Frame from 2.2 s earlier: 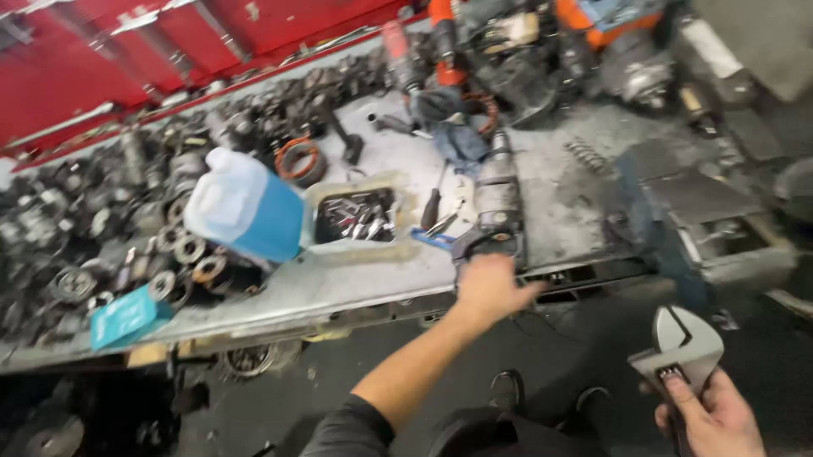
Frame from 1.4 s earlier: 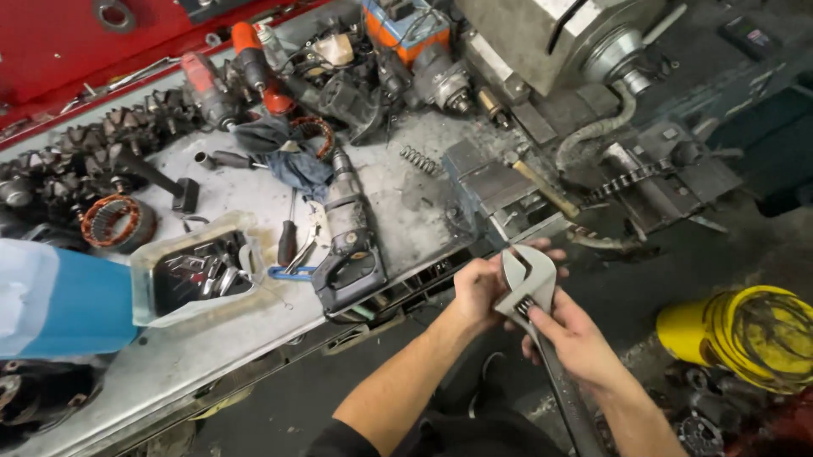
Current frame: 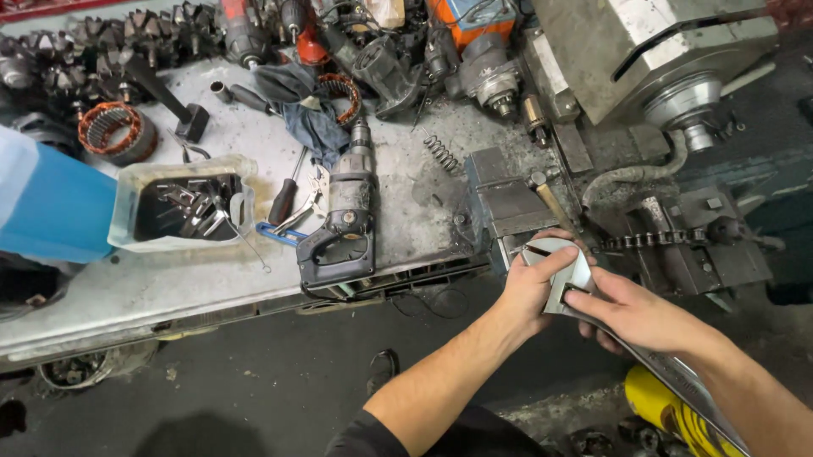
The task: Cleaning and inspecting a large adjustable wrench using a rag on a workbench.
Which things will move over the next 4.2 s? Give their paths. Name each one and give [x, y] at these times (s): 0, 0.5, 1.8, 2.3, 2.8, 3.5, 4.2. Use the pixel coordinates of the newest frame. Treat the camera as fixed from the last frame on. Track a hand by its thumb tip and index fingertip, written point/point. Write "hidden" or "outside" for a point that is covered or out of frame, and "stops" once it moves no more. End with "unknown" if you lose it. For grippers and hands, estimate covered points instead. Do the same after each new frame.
large silver adjustable wrench: [629, 349] [637, 325] [652, 332] [647, 339] [646, 336] [642, 343] [620, 358]
left hand: [571, 251]/[567, 236] [571, 249]/[559, 232] [576, 254]/[556, 235] [576, 258]/[563, 236] [568, 252]/[562, 231] [570, 252]/[574, 233] [516, 224]/[566, 242]
right hand: [565, 295]/[565, 297] [571, 292]/[582, 296] [586, 286]/[576, 297] [577, 287]/[576, 303] [576, 284]/[574, 302] [622, 329]/[612, 335] unknown

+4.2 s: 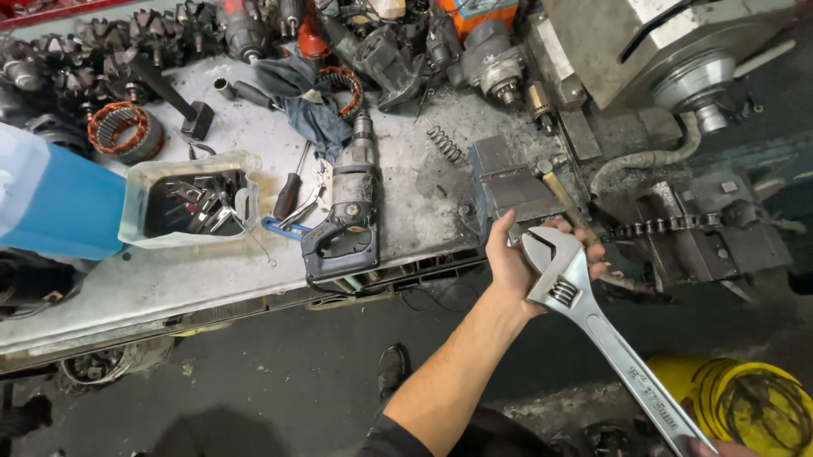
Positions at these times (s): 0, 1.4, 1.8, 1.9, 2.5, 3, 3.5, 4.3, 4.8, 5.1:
large silver adjustable wrench: [612, 345] [545, 364] [479, 353] [465, 348] [378, 298] [389, 267] [412, 165] [547, 126] [591, 131] [625, 126]
left hand: [510, 212]/[560, 230] [582, 412]/[548, 426] [506, 383]/[482, 398] [479, 386]/[462, 389] [382, 337]/[373, 329] [334, 270]/[340, 253] [355, 146]/[362, 124] [555, 60]/[565, 50] [612, 179]/[559, 121] [607, 216]/[576, 121]

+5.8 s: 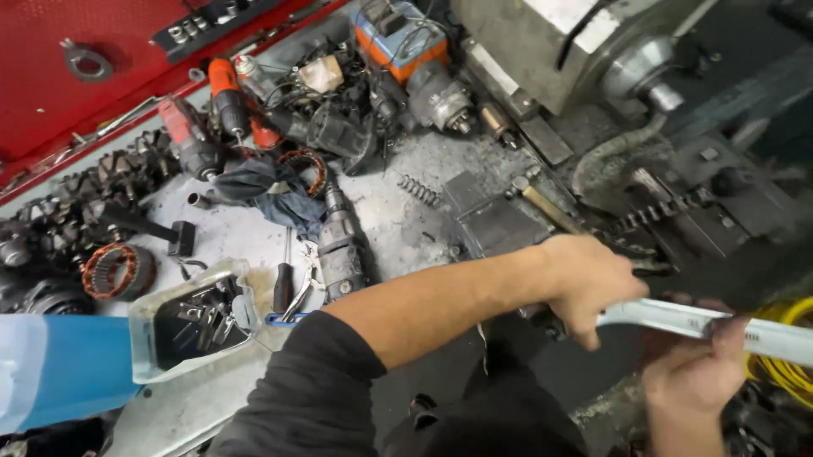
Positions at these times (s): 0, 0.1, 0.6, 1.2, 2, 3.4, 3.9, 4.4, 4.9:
large silver adjustable wrench: [673, 317] [675, 313] [679, 339] [655, 348] [656, 356] [718, 416] [660, 439] [641, 391] [618, 383]
left hand: [585, 350]/[634, 304] [596, 347]/[636, 303] [643, 337]/[652, 319] [563, 319]/[610, 308] [566, 318]/[573, 305] [595, 352]/[661, 297] [586, 380]/[601, 327] [554, 323]/[554, 292] [557, 308]/[561, 282]
right hand: [744, 320]/[703, 309] [744, 317]/[708, 304] [713, 345]/[692, 324] [612, 325]/[596, 303] [589, 330]/[578, 333] [666, 376]/[642, 357] [623, 396]/[591, 370] [587, 351]/[572, 345] [582, 344]/[566, 346]

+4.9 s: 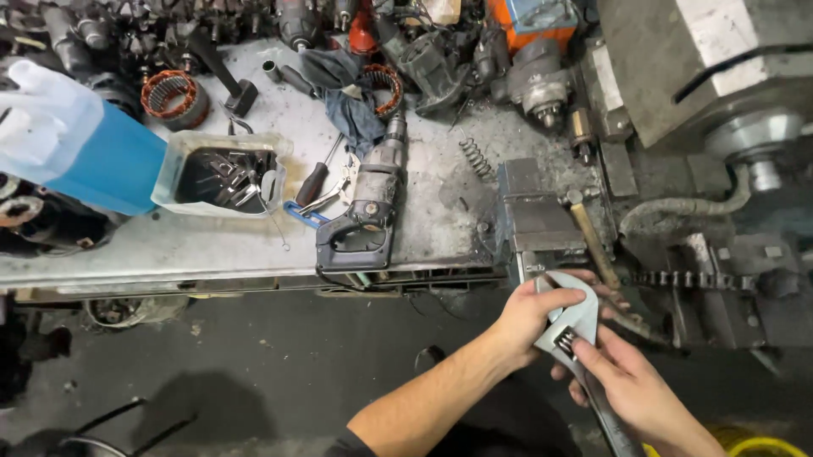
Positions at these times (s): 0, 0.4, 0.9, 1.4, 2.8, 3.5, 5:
large silver adjustable wrench: [594, 388] [579, 392] [518, 381] [475, 369] [482, 374] [483, 373] [474, 382]
left hand: [575, 295]/[589, 277] [577, 292]/[591, 281] [557, 280]/[578, 282] [535, 286]/[556, 286] [543, 293]/[550, 298] [539, 294]/[560, 282] [537, 304]/[565, 300]
right hand: [576, 344]/[559, 341] [566, 338]/[551, 333] [527, 327]/[521, 328] [498, 309]/[489, 317] [504, 313]/[494, 315] [506, 306]/[490, 311] [500, 321]/[486, 314]

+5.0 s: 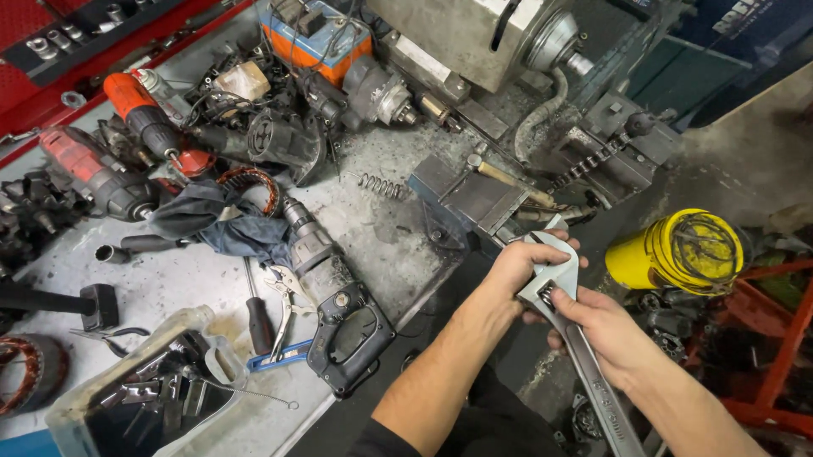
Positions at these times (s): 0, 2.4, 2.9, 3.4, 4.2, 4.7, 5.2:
large silver adjustable wrench: [582, 355] hidden [529, 312] [556, 369] [556, 378] [561, 376] [553, 375]
screwdriver with black and red handle: [257, 306] hidden hidden [650, 356] [650, 362] [660, 379] [633, 337]
right hand: [555, 293]/[534, 297] [216, 336]/[240, 299] [230, 312]/[251, 308] [666, 399]/[661, 337] [704, 407]/[649, 347] [706, 425]/[660, 371] [722, 361]/[699, 334]

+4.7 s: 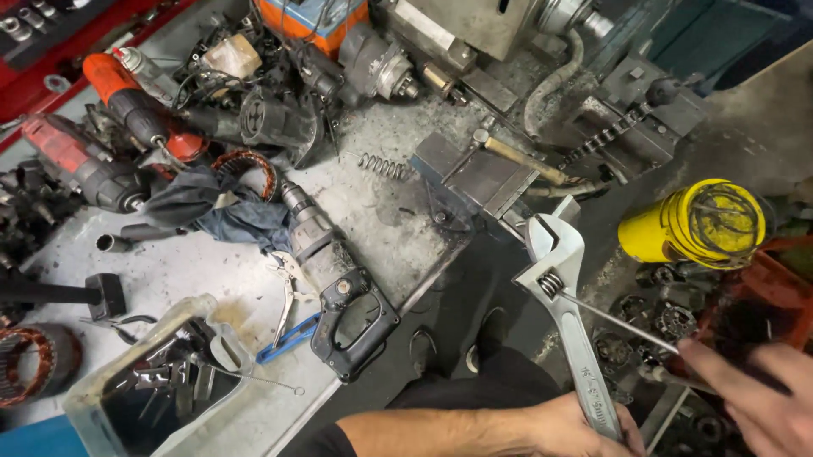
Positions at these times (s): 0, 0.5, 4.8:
large silver adjustable wrench: [579, 353] [572, 353] [595, 307]
screwdriver with black and red handle: [686, 353] [658, 312] [330, 244]
right hand: [734, 398]/[685, 345] [760, 336]/[733, 307] [562, 268]/[556, 277]

